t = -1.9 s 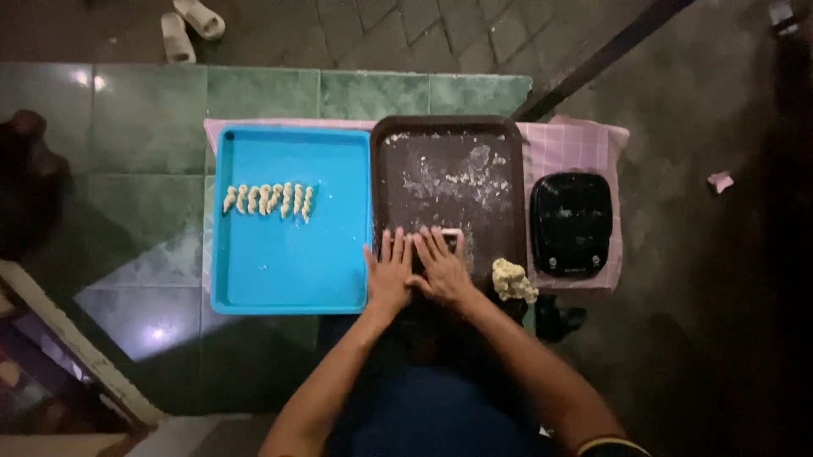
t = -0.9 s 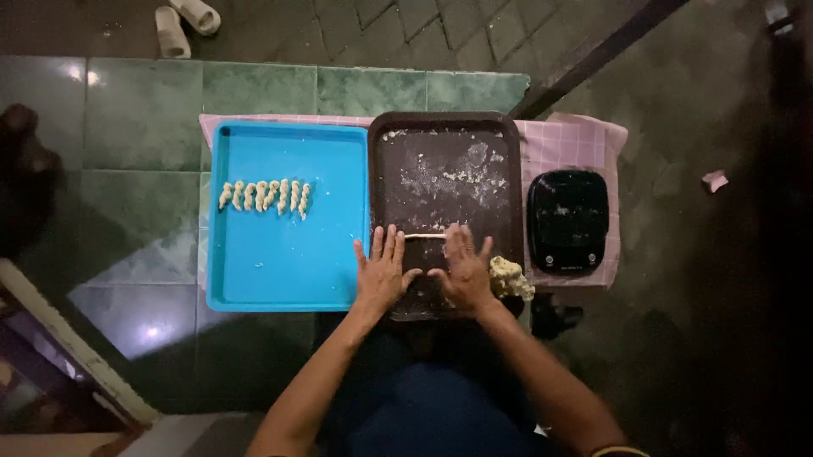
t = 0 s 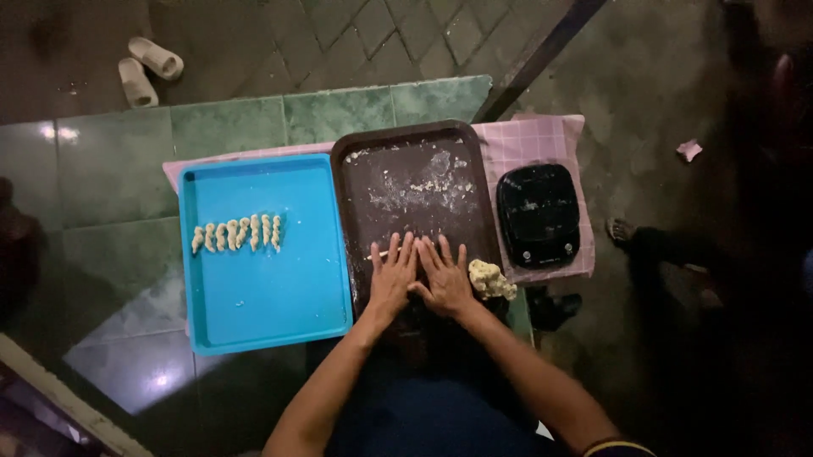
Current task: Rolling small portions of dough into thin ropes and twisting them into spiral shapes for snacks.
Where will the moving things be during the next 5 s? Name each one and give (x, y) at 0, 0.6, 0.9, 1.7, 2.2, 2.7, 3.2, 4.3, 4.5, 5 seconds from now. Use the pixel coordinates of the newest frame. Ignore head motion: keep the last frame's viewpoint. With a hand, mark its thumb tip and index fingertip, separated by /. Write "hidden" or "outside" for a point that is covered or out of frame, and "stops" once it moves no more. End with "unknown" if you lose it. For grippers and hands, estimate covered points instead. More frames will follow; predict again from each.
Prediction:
thin dough rope: (399, 251) (406, 249) (405, 246) (404, 246) (411, 248) (403, 244) (407, 244) (418, 264) (417, 269) (416, 273)
left hand: (414, 275)/(416, 243) (414, 281)/(406, 244) (414, 278)/(404, 242) (411, 275)/(397, 243) (406, 274)/(392, 245) (377, 282)/(359, 257) (401, 252)/(394, 231) (419, 268)/(421, 255) (416, 270)/(417, 256) (415, 272)/(412, 259)
right hand: (407, 287)/(419, 244) (403, 286)/(415, 240) (406, 280)/(416, 238) (407, 281)/(424, 242) (416, 291)/(431, 251) outside/(341, 429) (429, 443)/(408, 364) (442, 256)/(426, 245) (432, 269)/(423, 249) (412, 279)/(419, 260)

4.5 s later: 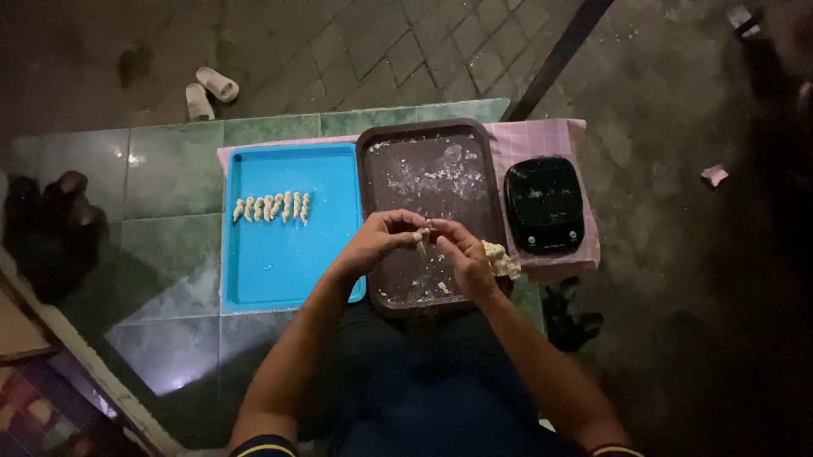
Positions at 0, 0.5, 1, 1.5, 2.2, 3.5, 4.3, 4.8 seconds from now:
left hand: (423, 237)/(424, 227) (422, 242)/(421, 233) (424, 253)/(423, 238) (417, 256)/(418, 240) (417, 249)/(415, 233) (415, 240)/(411, 232) (412, 238)/(406, 229) (409, 236)/(402, 228)
right hand: (437, 238)/(430, 221) (419, 250)/(426, 232) (422, 252)/(423, 242) (418, 254)/(417, 243) (422, 251)/(417, 246) (407, 261)/(417, 245) (414, 260)/(415, 248) (407, 259)/(412, 248)

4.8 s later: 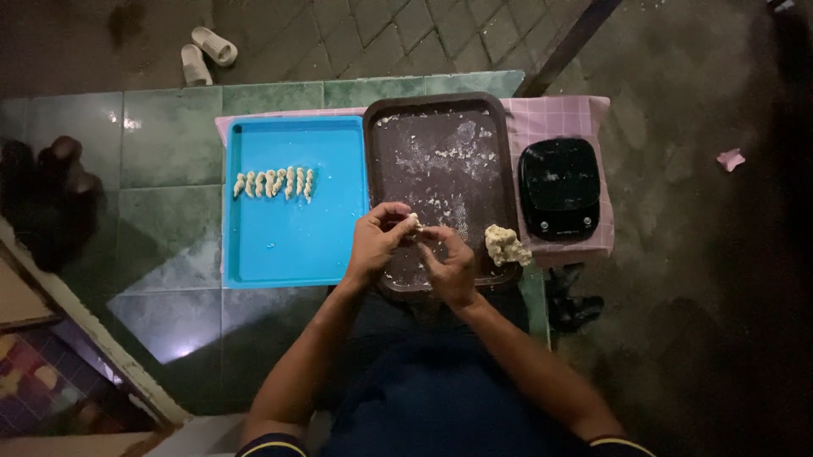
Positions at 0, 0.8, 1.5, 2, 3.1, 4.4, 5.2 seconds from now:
thin dough rope: (417, 223) (417, 224) (411, 223) (412, 222) (413, 229) (399, 248) (328, 186)
left hand: (418, 220)/(410, 211) (413, 216)/(404, 210) (406, 214)/(398, 213) (402, 214)/(394, 212) (401, 223)/(392, 217) (401, 254)/(401, 249) (330, 186)/(327, 183)
right hand: (415, 243)/(421, 232) (424, 239)/(421, 234) (415, 245)/(418, 232) (418, 240)/(421, 229) (428, 237)/(427, 232) (397, 246)/(400, 233) (436, 269)/(437, 259)

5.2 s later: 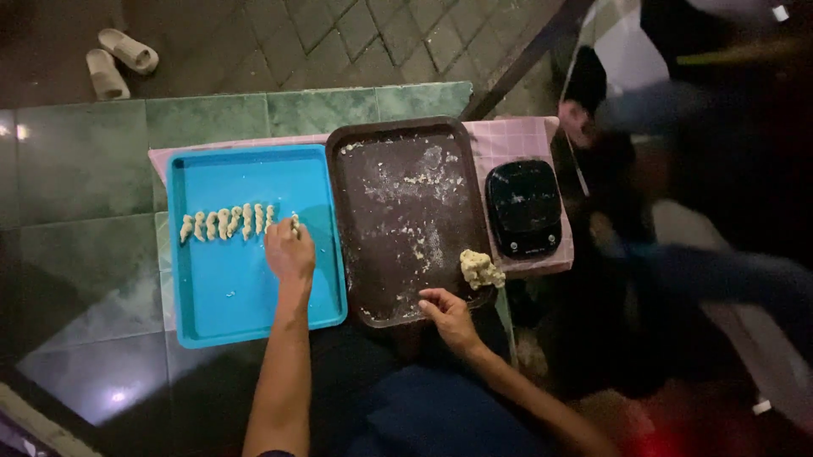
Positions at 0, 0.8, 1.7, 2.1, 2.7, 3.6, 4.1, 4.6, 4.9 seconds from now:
thin dough rope: (295, 226) (288, 226) (295, 227) (295, 227) (295, 227) (297, 221) (293, 219) (287, 213) (285, 209)
left hand: (296, 225)/(292, 222) (292, 228)/(287, 236) (281, 243)/(267, 243) (278, 240)/(266, 242) (281, 214)/(271, 217) (299, 220)/(289, 228) (293, 219)/(289, 231) (287, 215)/(285, 220) (283, 209)/(280, 212)
right hand: (420, 304)/(419, 293) (444, 307)/(442, 297) (449, 300)/(448, 290) stops

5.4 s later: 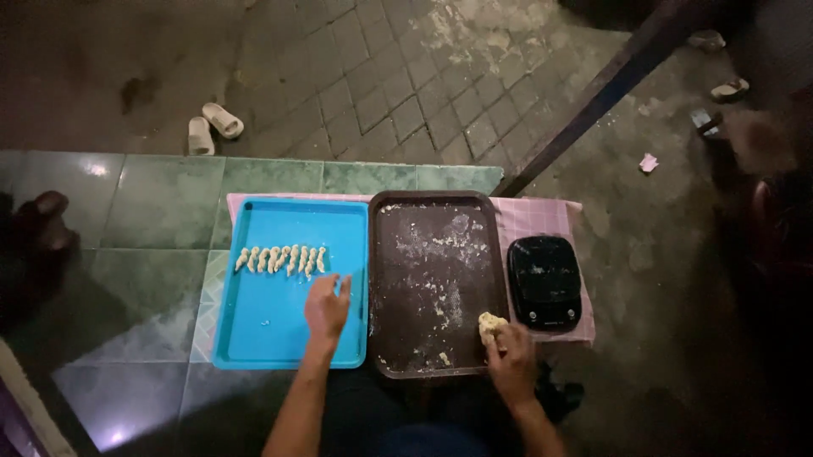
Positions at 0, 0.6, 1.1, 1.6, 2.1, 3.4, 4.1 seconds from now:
large dough lump: (493, 328) (491, 329) (467, 328) (460, 330) (456, 327) (450, 286) (489, 286)
small dough piece: hidden hidden hidden hidden hidden (513, 338) (524, 311)
left hand: (347, 280)/(337, 276) (431, 339)/(425, 334) (468, 338)/(470, 324) (471, 344)/(468, 323) (474, 341)/(465, 322) (462, 285)/(445, 275) (474, 318)/(465, 304)
right hand: (490, 341)/(497, 331) (490, 341)/(501, 334) (477, 352)/(484, 324) (473, 350)/(474, 341) (469, 352)/(470, 339) (517, 343)/(514, 332) (520, 317)/(523, 303)

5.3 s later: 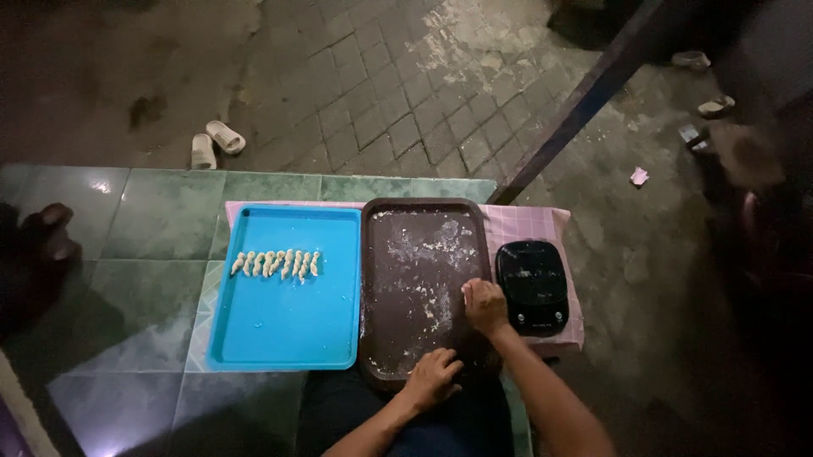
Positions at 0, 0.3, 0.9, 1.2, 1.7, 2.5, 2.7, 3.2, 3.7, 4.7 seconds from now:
large dough lump: (470, 293) (473, 336) (485, 343) stops
small dough piece: hidden hidden (525, 277) (526, 280) (435, 340) (421, 349) (426, 351) (426, 356) (419, 349) (420, 352)
left hand: (455, 387)/(461, 364) (454, 386)/(458, 364) (437, 381)/(439, 357) (429, 383)/(432, 360) (436, 355)/(431, 332) (424, 355)/(429, 348) (429, 356)/(435, 351) (426, 362)/(433, 338) (422, 348)/(424, 330) (423, 356)/(427, 347)
right hand: (467, 285)/(469, 287) (474, 327)/(472, 327) (537, 277)/(539, 269) (526, 279)/(527, 271) (438, 342)/(435, 332) (430, 356)/(426, 345) (434, 359)/(433, 356) (429, 363)/(434, 356) (426, 357)/(421, 347) (428, 360)/(427, 357)

